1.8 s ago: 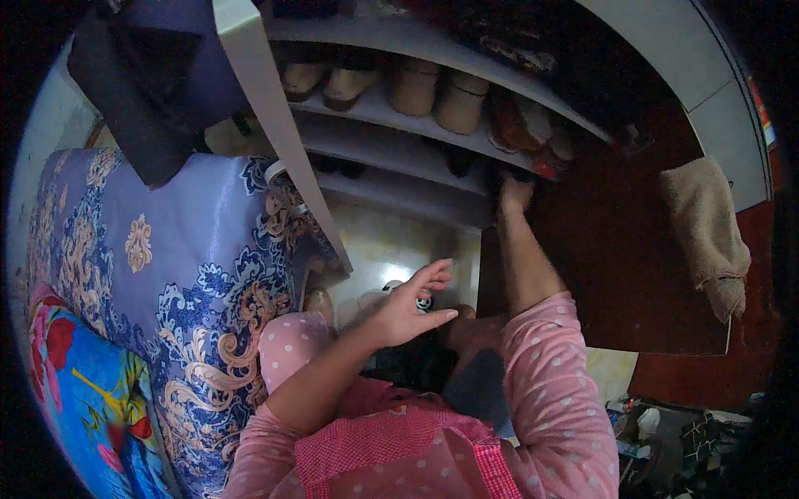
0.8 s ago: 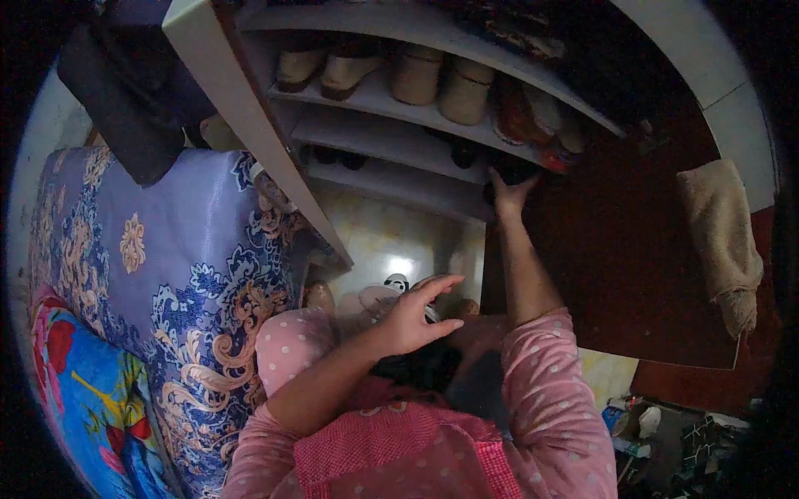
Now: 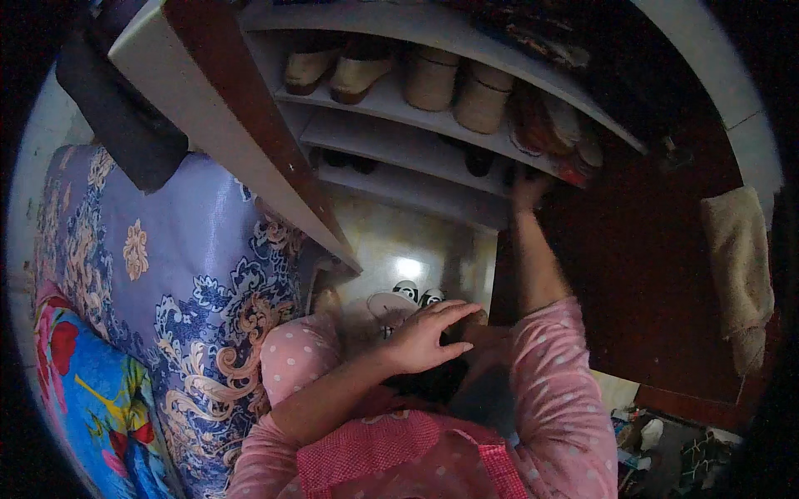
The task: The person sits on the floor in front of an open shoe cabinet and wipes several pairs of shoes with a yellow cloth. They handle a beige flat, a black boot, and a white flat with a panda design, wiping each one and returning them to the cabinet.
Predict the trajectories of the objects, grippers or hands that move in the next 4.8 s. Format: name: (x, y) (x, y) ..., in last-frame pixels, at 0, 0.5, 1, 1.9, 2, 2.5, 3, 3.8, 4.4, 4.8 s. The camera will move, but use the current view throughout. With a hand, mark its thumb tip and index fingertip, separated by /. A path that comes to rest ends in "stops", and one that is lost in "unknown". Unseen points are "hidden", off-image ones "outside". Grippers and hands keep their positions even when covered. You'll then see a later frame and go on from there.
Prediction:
black lace-up boot with knit cuff: (444, 379) (444, 379) (444, 379) (430, 372) (429, 371) (428, 373) (423, 393) (463, 456) outside outside
small black shoe: (478, 161) (487, 160) (502, 165) stops
left hand: (466, 346)/(475, 306) (465, 338)/(472, 299) (464, 337)/(468, 301) (409, 248)/(410, 235) (410, 249)/(412, 236) (417, 251)/(415, 239) (407, 244)/(406, 234) (418, 346)/(424, 332) unknown
right hand: (514, 164)/(544, 161) (467, 158)/(488, 143) (485, 163)/(512, 162) (443, 355)/(442, 343) (445, 356)/(444, 344) (445, 357)/(440, 343) (443, 357)/(420, 360) (513, 326)/(508, 300) (429, 404)/(414, 399) (431, 409)/(416, 409)

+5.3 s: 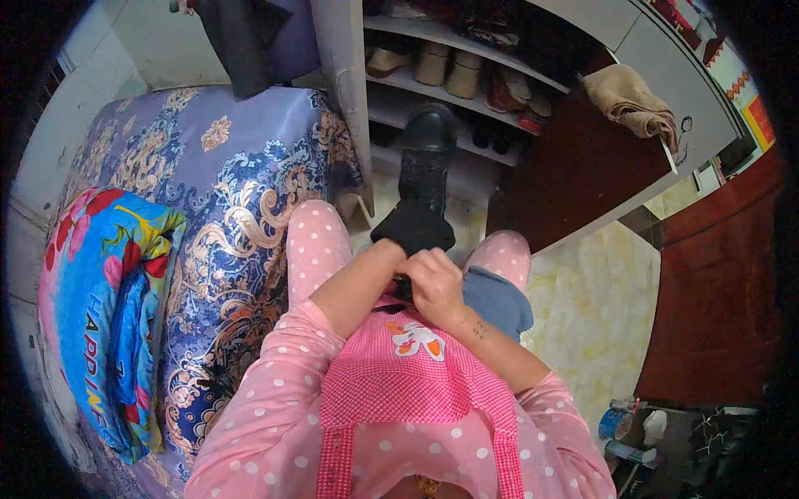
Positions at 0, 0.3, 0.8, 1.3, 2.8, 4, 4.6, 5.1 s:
black lace-up boot with knit cuff: (423, 185) (442, 204) (450, 223) (437, 219) (429, 212) (428, 226) (415, 226) (414, 225)
yellow and grey cleaning cloth mitt: (498, 303) (498, 303) (498, 303) (498, 303) (459, 277) (441, 301) (426, 316) (425, 318)
right hand: (416, 276)/(403, 267) (426, 298)/(412, 283) (420, 246)/(425, 234) (552, 278)/(556, 287) (469, 286)/(467, 247) (427, 261)/(434, 252) (418, 285)/(434, 265) (418, 290)/(428, 276)

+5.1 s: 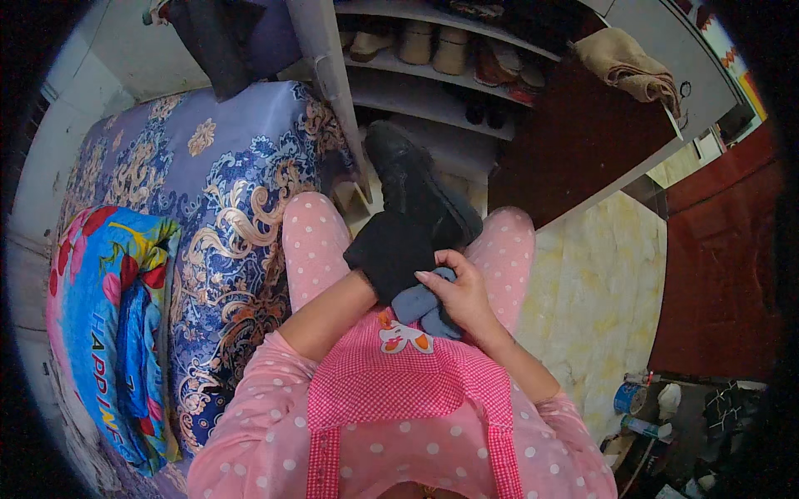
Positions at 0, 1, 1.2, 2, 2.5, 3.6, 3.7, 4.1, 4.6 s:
black lace-up boot with knit cuff: (409, 210) (424, 234) (425, 232) (418, 220) (413, 233) (427, 232) (425, 232) (419, 228) (434, 233)
yellow and grey cleaning cloth mitt: (428, 304) (459, 190) (449, 182) (503, 133) (460, 165) (490, 157) (494, 174) (514, 170) (465, 168)
left hand: (441, 255)/(435, 239) (448, 273)/(450, 253) (447, 268)/(451, 248) (436, 261)/(442, 238) (443, 261)/(447, 238) (458, 254)/(454, 231) (459, 253)/(456, 230) (452, 256)/(444, 236) (449, 280)/(441, 266)
right hand: (418, 276)/(429, 261) (446, 235)/(435, 205) (450, 204)/(438, 182) (516, 139)/(516, 121) (436, 197)/(437, 163) (483, 159)/(484, 157) (470, 169)/(473, 166) (517, 175)/(519, 162) (480, 174)/(478, 156)

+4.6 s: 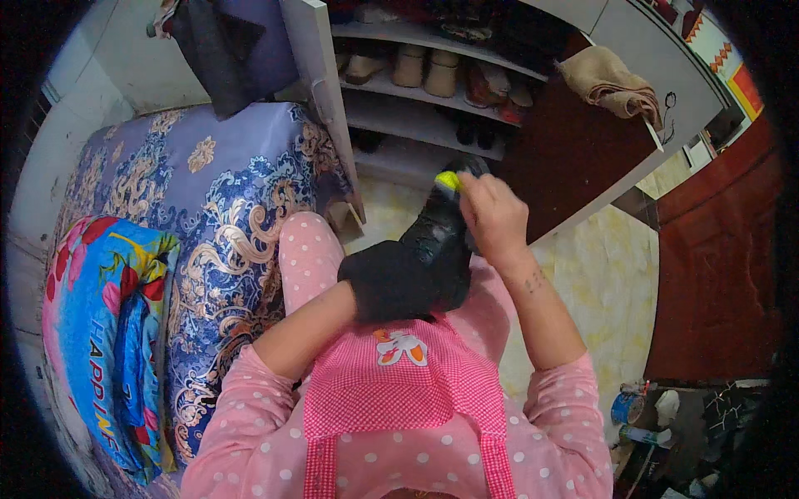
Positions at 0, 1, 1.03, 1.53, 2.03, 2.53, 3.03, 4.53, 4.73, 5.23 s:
black lace-up boot with knit cuff: (424, 252) (400, 229) (401, 228) (403, 189) (415, 139) (400, 135) (404, 125) (397, 111) stops
yellow and grey cleaning cloth mitt: (454, 188) (474, 318) stops
left hand: (440, 297)/(432, 284) (433, 254)/(430, 242) (433, 252)/(430, 241) (430, 205)/(430, 202) (412, 167)/(404, 158) (384, 144)/(373, 123) (397, 145)/(389, 120) (388, 177)/(387, 162) (386, 176)/(385, 161) (384, 162)/(385, 155)
right hand: (468, 195)/(466, 177) (451, 299)/(449, 264) (444, 295)/(443, 256) (434, 217)/(430, 171) (433, 167)/(447, 144) (411, 165)/(426, 148) (399, 148)/(428, 127) (444, 128)/(449, 122) (456, 125)/(459, 121) (419, 232)/(421, 227)

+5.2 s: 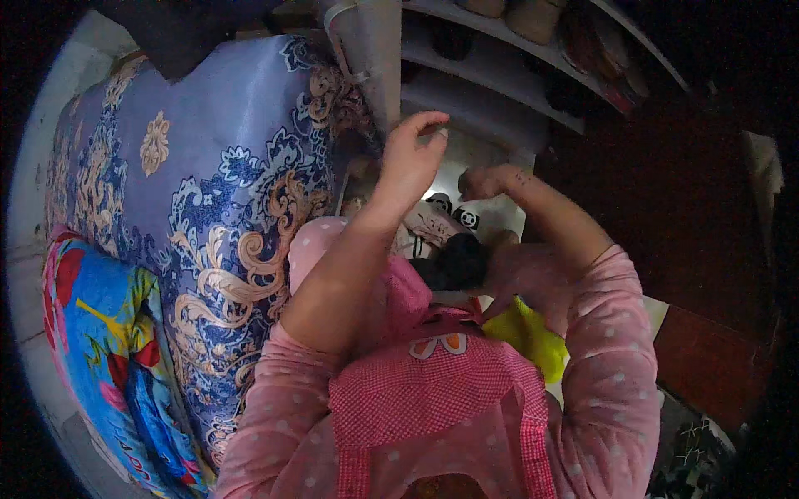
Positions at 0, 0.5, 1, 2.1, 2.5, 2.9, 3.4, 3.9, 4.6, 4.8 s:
black lace-up boot with knit cuff: (452, 264) (453, 263) (511, 191) (497, 289) (521, 306) (519, 276) (502, 278) (512, 279) (445, 283) (442, 279)
left hand: (444, 135)/(444, 120) (439, 138)/(439, 128) (439, 194)/(438, 172) (488, 246)/(526, 260) (477, 343)/(474, 327) (432, 302)/(443, 289) (431, 340)/(450, 323) (461, 324)/(481, 295) (457, 312)/(472, 289) (454, 305)/(467, 291)
right hand: (466, 204)/(467, 192) (458, 272)/(465, 260) (541, 216)/(546, 203) (543, 294)/(495, 266) (552, 274)/(506, 242) (555, 278)/(545, 234) (538, 276)/(523, 238) (560, 271)/(538, 230) (468, 299)/(478, 275) (461, 305)/(459, 288)

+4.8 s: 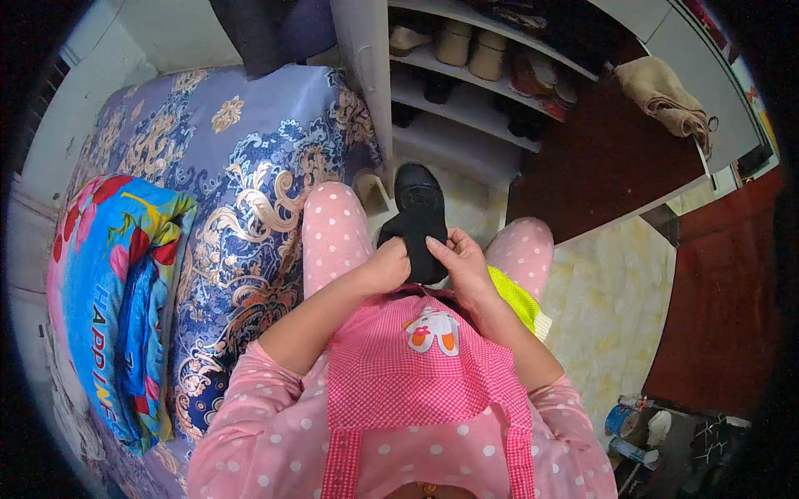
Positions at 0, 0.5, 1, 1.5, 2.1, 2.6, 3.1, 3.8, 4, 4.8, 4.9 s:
black lace-up boot with knit cuff: (416, 223) (417, 228) (417, 241) (450, 214) (470, 197) (456, 206) (460, 198) (429, 200) (419, 200) (425, 223) (425, 227)
left hand: (427, 252)/(438, 244) (422, 244)/(428, 236) (443, 265)/(434, 264) (467, 278)/(454, 263) (402, 185)/(439, 195) (425, 192)/(428, 184) (410, 171)/(430, 185) (454, 215)/(443, 207) (466, 230)/(447, 207) (455, 233)/(422, 238) (437, 208)/(418, 219)
right hand: (430, 239)/(430, 234) (441, 222)/(442, 232) (443, 227)/(440, 242) (461, 193)/(460, 211) (447, 205)/(461, 220) (436, 214)/(443, 214) (438, 187)/(448, 209) (451, 200)/(461, 216) (453, 192)/(456, 201) (427, 179)/(437, 198) (444, 179)/(451, 195)

